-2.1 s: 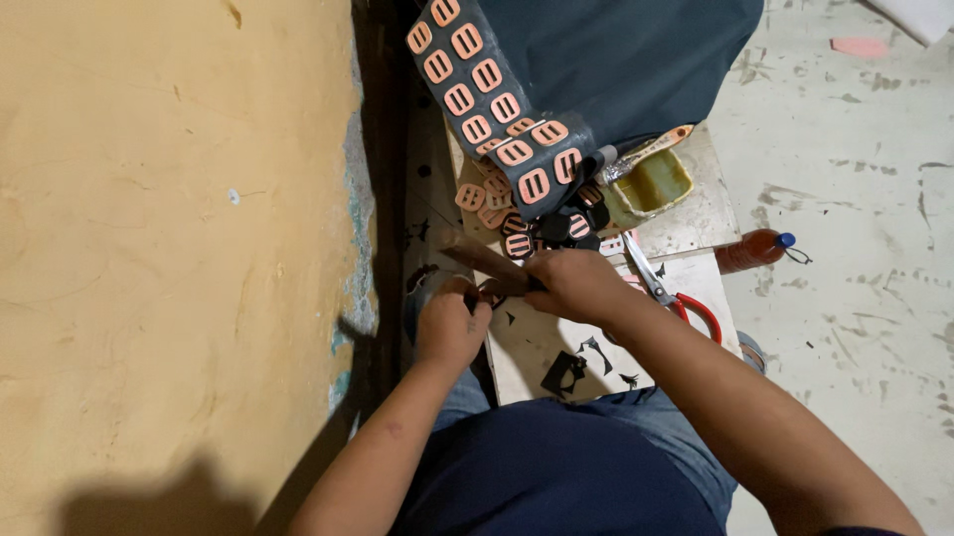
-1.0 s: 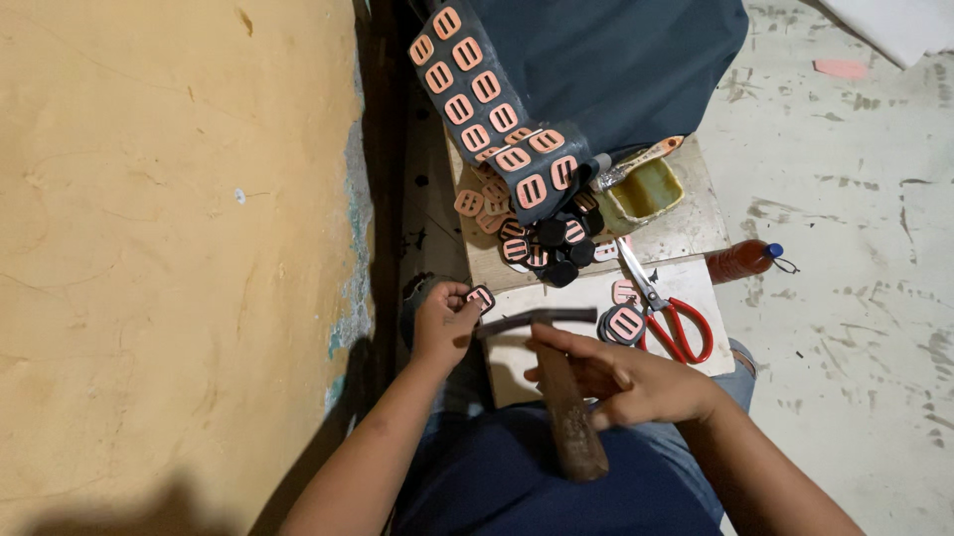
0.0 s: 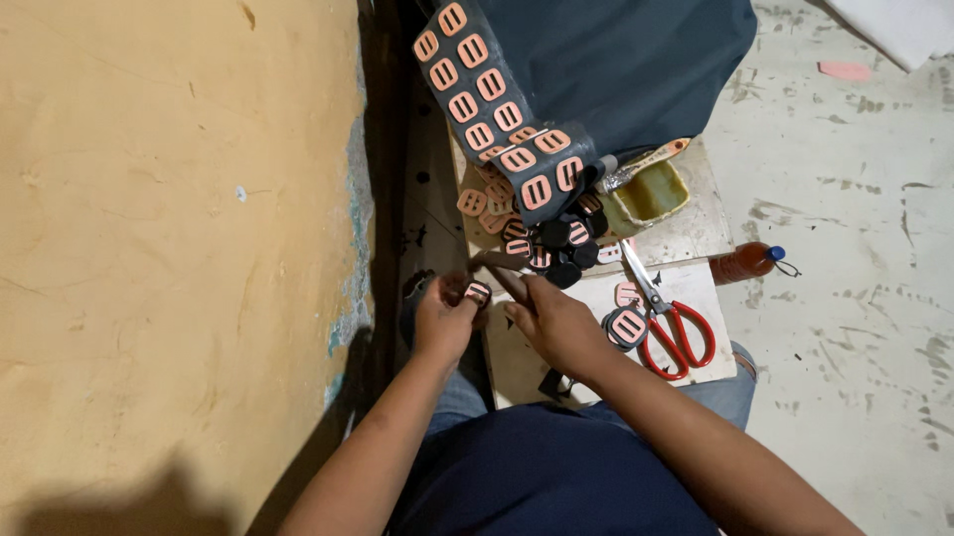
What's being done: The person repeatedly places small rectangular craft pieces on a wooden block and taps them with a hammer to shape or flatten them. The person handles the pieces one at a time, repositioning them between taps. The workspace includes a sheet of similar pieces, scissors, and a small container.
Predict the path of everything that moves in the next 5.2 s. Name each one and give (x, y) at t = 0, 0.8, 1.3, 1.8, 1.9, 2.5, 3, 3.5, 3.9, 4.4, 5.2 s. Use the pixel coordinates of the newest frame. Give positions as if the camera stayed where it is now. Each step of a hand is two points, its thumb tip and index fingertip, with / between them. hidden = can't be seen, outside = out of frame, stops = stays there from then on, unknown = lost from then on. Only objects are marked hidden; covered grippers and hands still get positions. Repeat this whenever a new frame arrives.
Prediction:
hammer with wooden handle: (522, 295) (524, 299) (519, 305) (519, 310) (518, 305) (528, 319) (563, 333) (561, 339) (559, 342) stops
pink buckle piece with black backing: (475, 295) (473, 294) (477, 297) (473, 293) (472, 294) (473, 305) (480, 287) (527, 302) (534, 317) (537, 330) (550, 330)
left hand: (475, 292)/(467, 277) (469, 294)/(465, 285) (477, 294)/(475, 285) (471, 288)/(464, 281) (473, 290)/(469, 277) (466, 294)/(460, 302) (472, 289)/(464, 288) (520, 298)/(517, 290) (528, 316)/(529, 292) (531, 321)/(539, 300) (540, 338)/(553, 318)
right hand: (510, 308)/(525, 292) (509, 309)/(525, 298) (508, 319)/(527, 314) (508, 320)/(529, 316) (508, 324)/(527, 318) (514, 329)/(531, 313) (547, 337)/(549, 345) (547, 349)/(550, 355) stops

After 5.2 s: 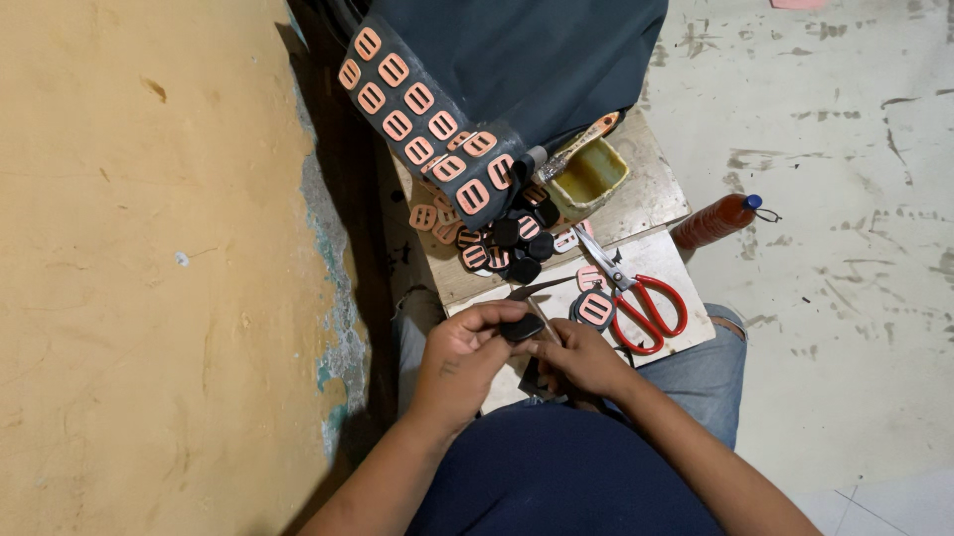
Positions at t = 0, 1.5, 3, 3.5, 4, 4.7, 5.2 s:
hammer with wooden handle: (549, 339) (550, 333) (538, 335) (537, 331) (545, 343) (556, 348) (577, 336)
pink buckle piece with dark gray backing: (593, 308) (593, 308) (593, 308) (593, 308) (596, 311) (504, 328) (452, 314)
right hand: (532, 346)/(535, 349) (533, 343)/(534, 341) (523, 345)/(534, 351) (528, 348)/(558, 344) (584, 319)/(612, 289) (542, 362)/(548, 323) (596, 371)/(603, 337)

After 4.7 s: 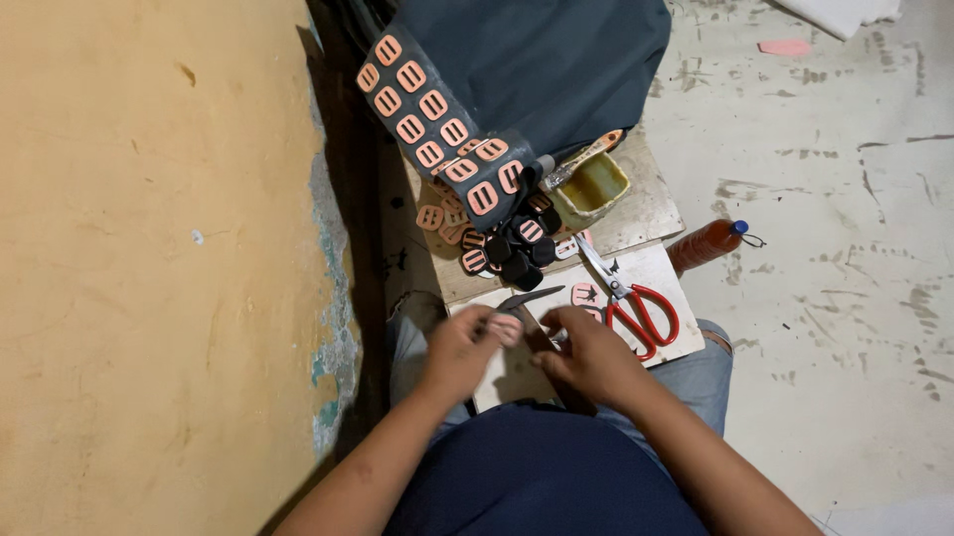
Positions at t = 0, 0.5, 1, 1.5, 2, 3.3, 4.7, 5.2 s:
hammer with wooden handle: (550, 354) (571, 343) (531, 303) (425, 260) (453, 266) (434, 273) (455, 262) (483, 265)
pink buckle piece with dark gray backing: (504, 328) (452, 315) (458, 311) (460, 305) (459, 306) (461, 308) (460, 308) (462, 317)
left hand: (500, 331)/(501, 317) (449, 310)/(452, 302) (451, 305)/(453, 302) (450, 297)/(448, 292) (446, 304)/(448, 299) stops
right hand: (538, 365)/(544, 328) (590, 375)/(597, 343) (512, 340)/(520, 324) (456, 288)/(464, 267) (468, 299)/(481, 279) (466, 300)/(474, 279) (468, 296)/(476, 274) (490, 306)/(499, 286)

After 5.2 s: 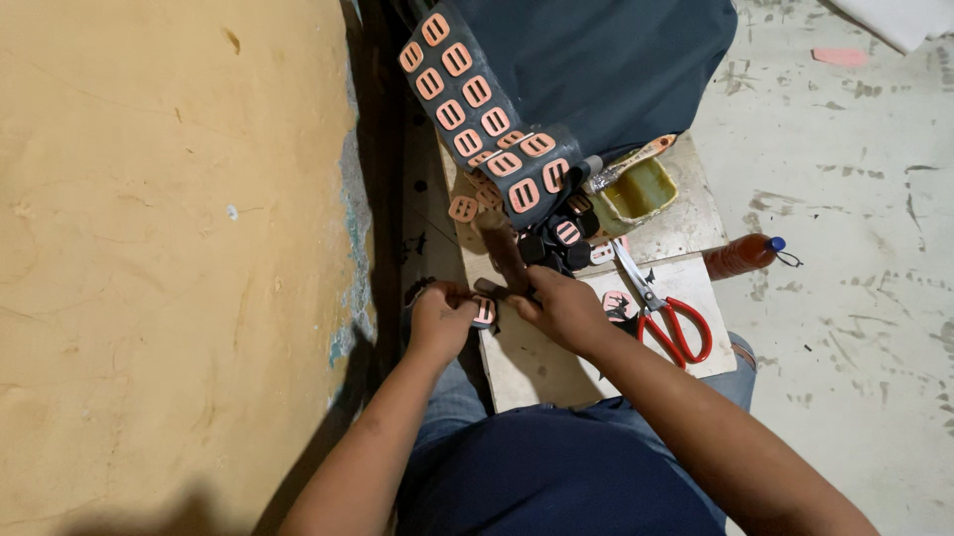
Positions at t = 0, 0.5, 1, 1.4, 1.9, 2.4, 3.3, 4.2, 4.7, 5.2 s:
hammer with wooden handle: (508, 261) (513, 270) (497, 259) (489, 253) (496, 244) (484, 245) (487, 255) (491, 246) (488, 257) (479, 251)
right hand: (514, 303)/(524, 284) (513, 311)/(526, 294) (506, 301)/(515, 284) (500, 300)/(507, 281) stops

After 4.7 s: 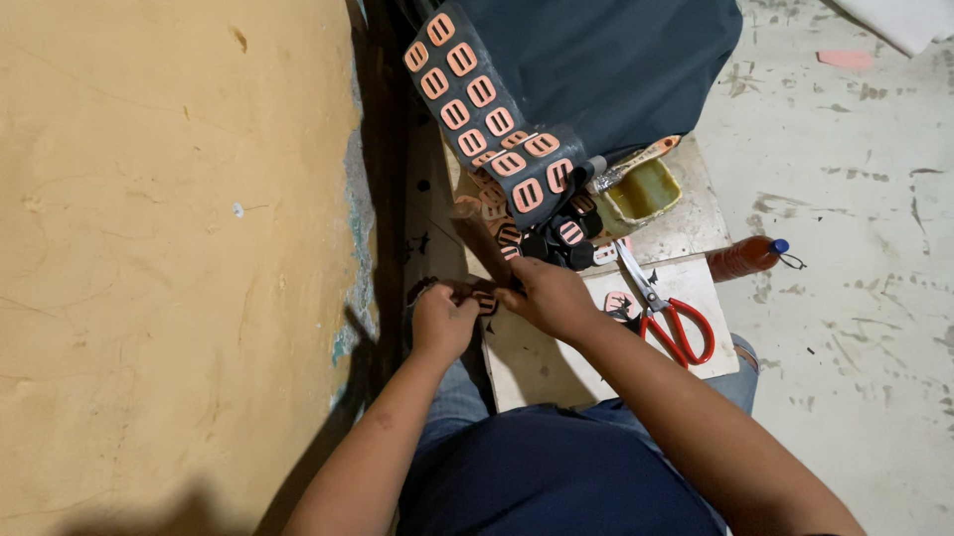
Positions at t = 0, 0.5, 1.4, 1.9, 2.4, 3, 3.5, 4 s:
hammer with wooden handle: (490, 256) (482, 250) (489, 256) (508, 264) (525, 262) (506, 275) (522, 263) (493, 265)

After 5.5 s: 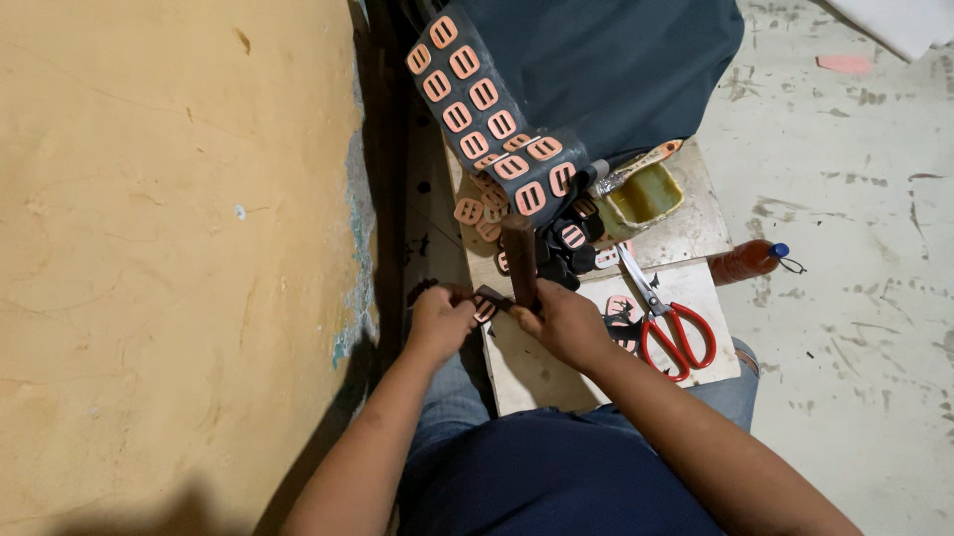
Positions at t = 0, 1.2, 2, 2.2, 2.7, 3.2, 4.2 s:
hammer with wooden handle: (523, 268) (501, 256) (487, 268) (517, 260) (590, 321) (563, 317) (523, 315)
right hand: (514, 312)/(524, 292) (514, 305)/(521, 286) (511, 306)/(515, 283) (528, 306)/(532, 283) (573, 327)/(553, 288) (557, 320)/(547, 283) (513, 332)/(531, 324)

